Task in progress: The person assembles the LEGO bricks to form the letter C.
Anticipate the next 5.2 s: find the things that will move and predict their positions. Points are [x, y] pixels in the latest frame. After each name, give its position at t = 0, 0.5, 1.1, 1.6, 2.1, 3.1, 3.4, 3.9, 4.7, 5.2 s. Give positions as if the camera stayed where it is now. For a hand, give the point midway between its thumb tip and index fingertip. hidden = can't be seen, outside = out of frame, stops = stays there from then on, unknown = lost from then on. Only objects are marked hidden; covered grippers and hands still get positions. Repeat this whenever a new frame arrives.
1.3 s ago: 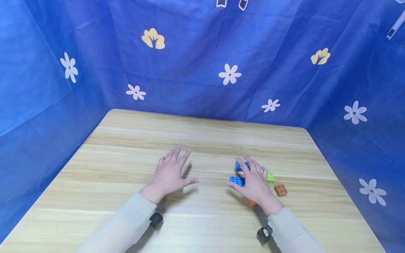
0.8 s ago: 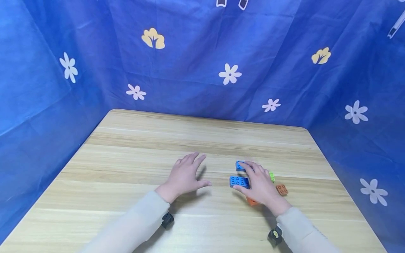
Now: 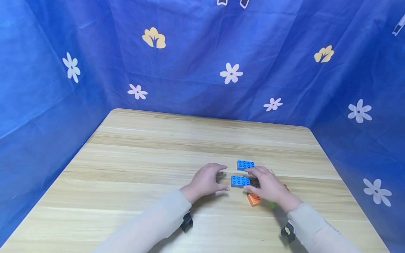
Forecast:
long blue LEGO brick: [240, 181] [240, 181] [241, 181] [238, 182] [225, 180] [203, 185] stops
left hand: [217, 179] [224, 181] [225, 182] [222, 181] [208, 181] [185, 185] stops
right hand: [234, 179] [236, 183] [237, 184] [233, 183] [221, 181] [198, 187] [197, 188] [196, 187] [206, 180] [225, 177]

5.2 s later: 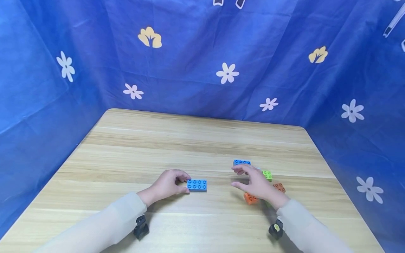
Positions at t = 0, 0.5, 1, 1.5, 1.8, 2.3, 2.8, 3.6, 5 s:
lime green square LEGO brick: [271, 200] [271, 200] [271, 200] [271, 200] [273, 200] [273, 200] [272, 190] [244, 182] [198, 182]
right hand: [221, 177] [239, 182] [252, 190] [256, 199] [258, 202] [260, 201] [261, 191] [231, 183] [185, 184]

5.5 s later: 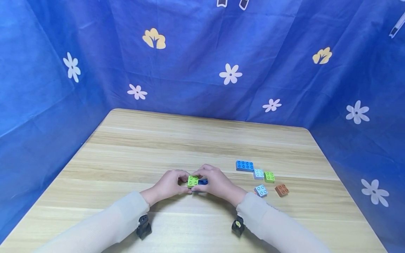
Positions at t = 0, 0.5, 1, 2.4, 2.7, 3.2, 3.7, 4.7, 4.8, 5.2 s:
orange square LEGO brick: [254, 198] [254, 198] [254, 198] [254, 198] [254, 198] [254, 198] [254, 198] [253, 199] [253, 197] [243, 189]
right hand: [180, 184] [177, 184] [177, 185] [181, 181] [193, 176] [215, 177] [232, 188] [238, 202] [237, 200] [228, 191]

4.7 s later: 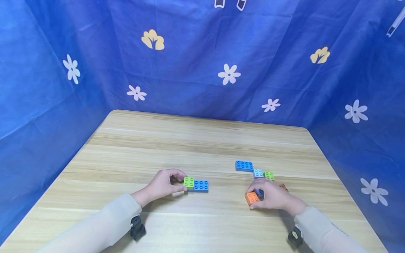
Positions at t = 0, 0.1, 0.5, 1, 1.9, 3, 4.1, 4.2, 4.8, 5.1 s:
orange square LEGO brick: [252, 198] [251, 197] [241, 188] [223, 183] [208, 183] stops
right hand: [238, 202] [236, 200] [227, 191] [209, 186] [194, 186] [194, 186] [227, 185] [232, 187] [244, 194] [246, 194]

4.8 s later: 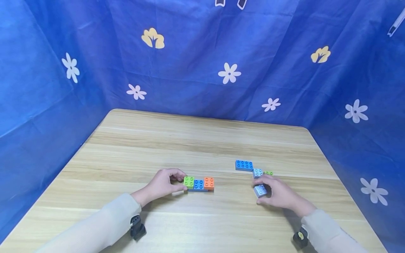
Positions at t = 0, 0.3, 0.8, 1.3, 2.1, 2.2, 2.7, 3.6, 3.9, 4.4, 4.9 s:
light blue square LEGO brick: [260, 190] [261, 191] [255, 190] [241, 184] [210, 179] [205, 179] [193, 179] [189, 179] stops
right hand: [244, 194] [246, 193] [241, 192] [226, 186] [194, 182] [190, 181] [178, 183] stops

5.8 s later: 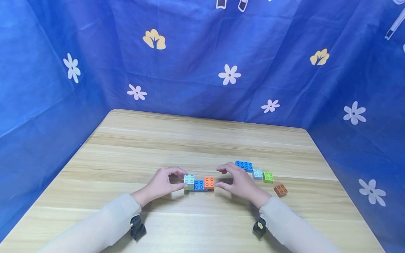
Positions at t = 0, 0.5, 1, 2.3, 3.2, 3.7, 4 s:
brown square LEGO brick: [280, 190] [280, 190] hidden [281, 190] [271, 181] [243, 180] [231, 180]
right hand: [205, 178] [225, 176] [243, 178] [268, 191] [261, 184] [233, 182] [219, 182]

